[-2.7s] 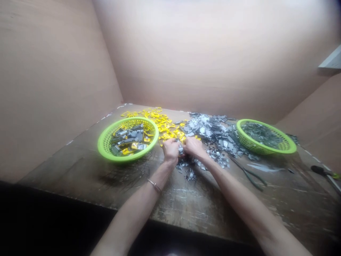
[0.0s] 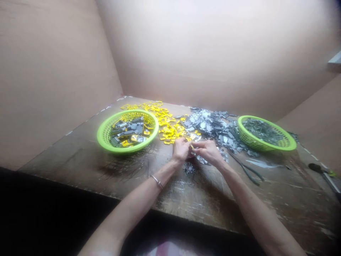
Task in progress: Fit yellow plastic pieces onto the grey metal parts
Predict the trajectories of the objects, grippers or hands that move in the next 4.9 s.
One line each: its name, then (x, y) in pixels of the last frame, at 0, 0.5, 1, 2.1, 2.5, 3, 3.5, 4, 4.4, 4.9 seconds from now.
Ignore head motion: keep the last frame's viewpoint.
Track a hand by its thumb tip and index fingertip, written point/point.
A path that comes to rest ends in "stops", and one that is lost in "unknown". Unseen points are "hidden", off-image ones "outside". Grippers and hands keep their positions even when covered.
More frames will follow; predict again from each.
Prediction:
green-handled pliers: (246, 169) (246, 169) (244, 161) (239, 167) (234, 170) (238, 183) (231, 172) (250, 182) stops
yellow plastic piece with metal insert: (191, 147) (186, 148) (198, 142) (208, 167) (199, 170) (189, 169) (188, 166) (203, 175) (204, 173) (208, 172)
left hand: (193, 142)/(191, 144) (189, 141)/(186, 141) (199, 143)/(200, 141) (208, 169)/(207, 160) (199, 169)/(200, 165) (193, 167)/(194, 159) (190, 164)/(191, 159) (205, 170)/(198, 163) (208, 167)/(203, 165) (210, 170)/(206, 162)
right hand: (195, 150)/(192, 152) (188, 152)/(186, 149) (244, 167)/(247, 163) (218, 173)/(220, 174) (214, 175)/(214, 173) (227, 194)/(225, 185) (223, 178)/(227, 176) (212, 187)/(211, 170) (209, 183)/(203, 173) (216, 182)/(207, 172)

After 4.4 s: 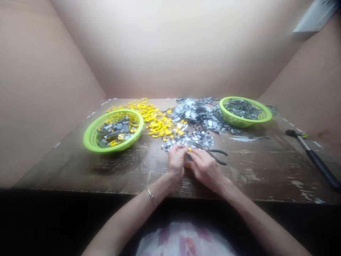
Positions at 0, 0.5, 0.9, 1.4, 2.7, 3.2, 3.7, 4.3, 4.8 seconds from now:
green-handled pliers: (210, 153) (210, 153) (210, 153) (210, 153) (210, 153) (205, 150) (195, 155) (193, 159) (192, 158)
yellow plastic piece with metal insert: (188, 156) (190, 153) (191, 153) (192, 153) (181, 150) (172, 153) (174, 152) stops
left hand: (189, 149)/(186, 149) (191, 151)/(189, 146) (189, 151)/(189, 147) (190, 151)/(189, 146) (184, 143)/(183, 144) (177, 148)/(176, 150) (180, 150)/(181, 146) (181, 154)/(181, 150) (178, 154)/(178, 149)
right hand: (192, 163)/(187, 156) (198, 161)/(189, 154) (198, 157)/(192, 152) (198, 157)/(192, 152) (195, 153)/(196, 141) (210, 155)/(217, 155) (203, 161)/(204, 160) (200, 169)/(198, 169) (196, 167)/(199, 168)

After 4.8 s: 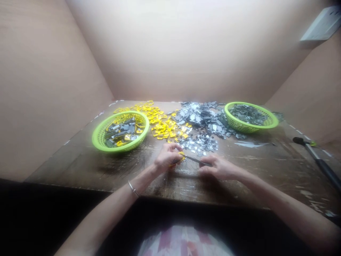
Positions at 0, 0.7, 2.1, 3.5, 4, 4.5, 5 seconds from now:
green-handled pliers: (198, 161) (203, 147) (205, 149) (200, 159) (200, 162) (201, 160) (233, 145)
yellow plastic piece with metal insert: (180, 156) (192, 150) (184, 152) (178, 152) (178, 154) (182, 153) (182, 148)
left hand: (183, 157)/(183, 152) (190, 147)/(188, 141) (188, 155)/(188, 155) (183, 156)/(184, 154) (183, 158)/(182, 158) (185, 154)/(183, 151) (185, 147)/(184, 142)
right hand: (201, 171)/(203, 171) (198, 157)/(199, 154) (204, 160)/(200, 156) (208, 168)/(204, 168) (207, 171)/(202, 170) (209, 170)/(206, 167) (230, 149)/(241, 150)

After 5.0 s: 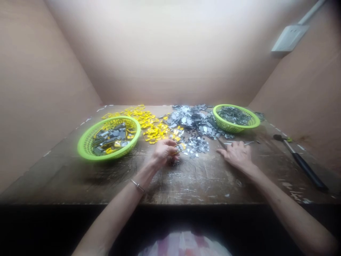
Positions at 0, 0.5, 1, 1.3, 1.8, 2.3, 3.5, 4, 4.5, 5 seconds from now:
green-handled pliers: (223, 145) (227, 151) stops
yellow plastic piece with metal insert: (175, 151) (179, 133) (169, 138) (169, 139) (172, 139) (173, 138) (176, 141) (176, 143) (180, 146) hidden
left hand: (178, 150)/(176, 145) (181, 134)/(182, 134) (165, 132)/(168, 133) (167, 135)/(171, 135) (168, 135)/(172, 137) (170, 137)/(174, 137) (175, 139)/(176, 136) (177, 141)/(177, 136) (179, 144)/(180, 138) (113, 125)/(125, 122)
right hand: (220, 149)/(231, 149) (189, 140)/(185, 138) (180, 160)/(177, 162) (181, 160)/(177, 160) (185, 142)/(181, 143) (177, 136)/(174, 134) (178, 144)/(182, 145) (177, 144)/(181, 147) (182, 143)/(183, 144) (193, 133)/(194, 130)

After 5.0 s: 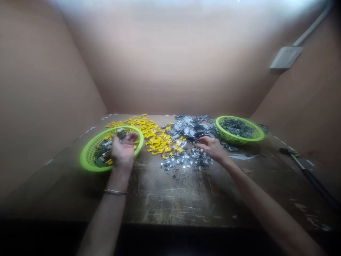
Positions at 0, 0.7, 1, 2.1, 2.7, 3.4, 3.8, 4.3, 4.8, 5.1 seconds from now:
grey metal part: (122, 135) (173, 148) (183, 155) (183, 154) (176, 156) (179, 157) (184, 152) stops
left hand: (118, 136)/(129, 133) (176, 143)/(178, 146) (187, 158)/(185, 162) (183, 152)/(184, 149) (180, 153)/(179, 155) (182, 152)/(182, 154) (186, 156)/(187, 147) (185, 156)/(187, 149) (186, 158)/(187, 154) (186, 156)/(184, 153)
right hand: (197, 145)/(197, 142) (199, 148)/(191, 146) (196, 159)/(190, 155) (186, 148)/(187, 156) (187, 148)/(185, 148) (186, 154)/(182, 154) (190, 151)/(187, 150) stops

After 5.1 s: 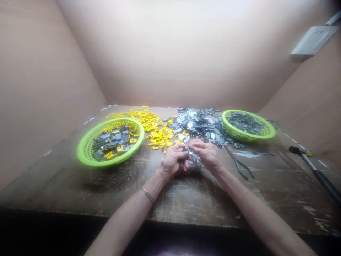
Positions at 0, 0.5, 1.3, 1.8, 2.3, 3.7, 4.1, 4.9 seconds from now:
grey metal part: (186, 149) (184, 149) (179, 155) (179, 155) (178, 155) (186, 149) (189, 150) (175, 148)
left hand: (189, 152)/(187, 149) (187, 150)/(184, 148) (181, 148)/(181, 149) (180, 149)/(180, 151) (179, 149)/(178, 151) (188, 153)/(187, 154) (191, 153)/(191, 154) (178, 144)/(175, 144)
right hand: (192, 148)/(191, 149) (191, 148)/(189, 149) (186, 154)/(184, 153) (185, 154)/(183, 154) (183, 155)/(181, 152) (192, 149)/(188, 147) (191, 151)/(193, 151) (195, 145)/(191, 144)

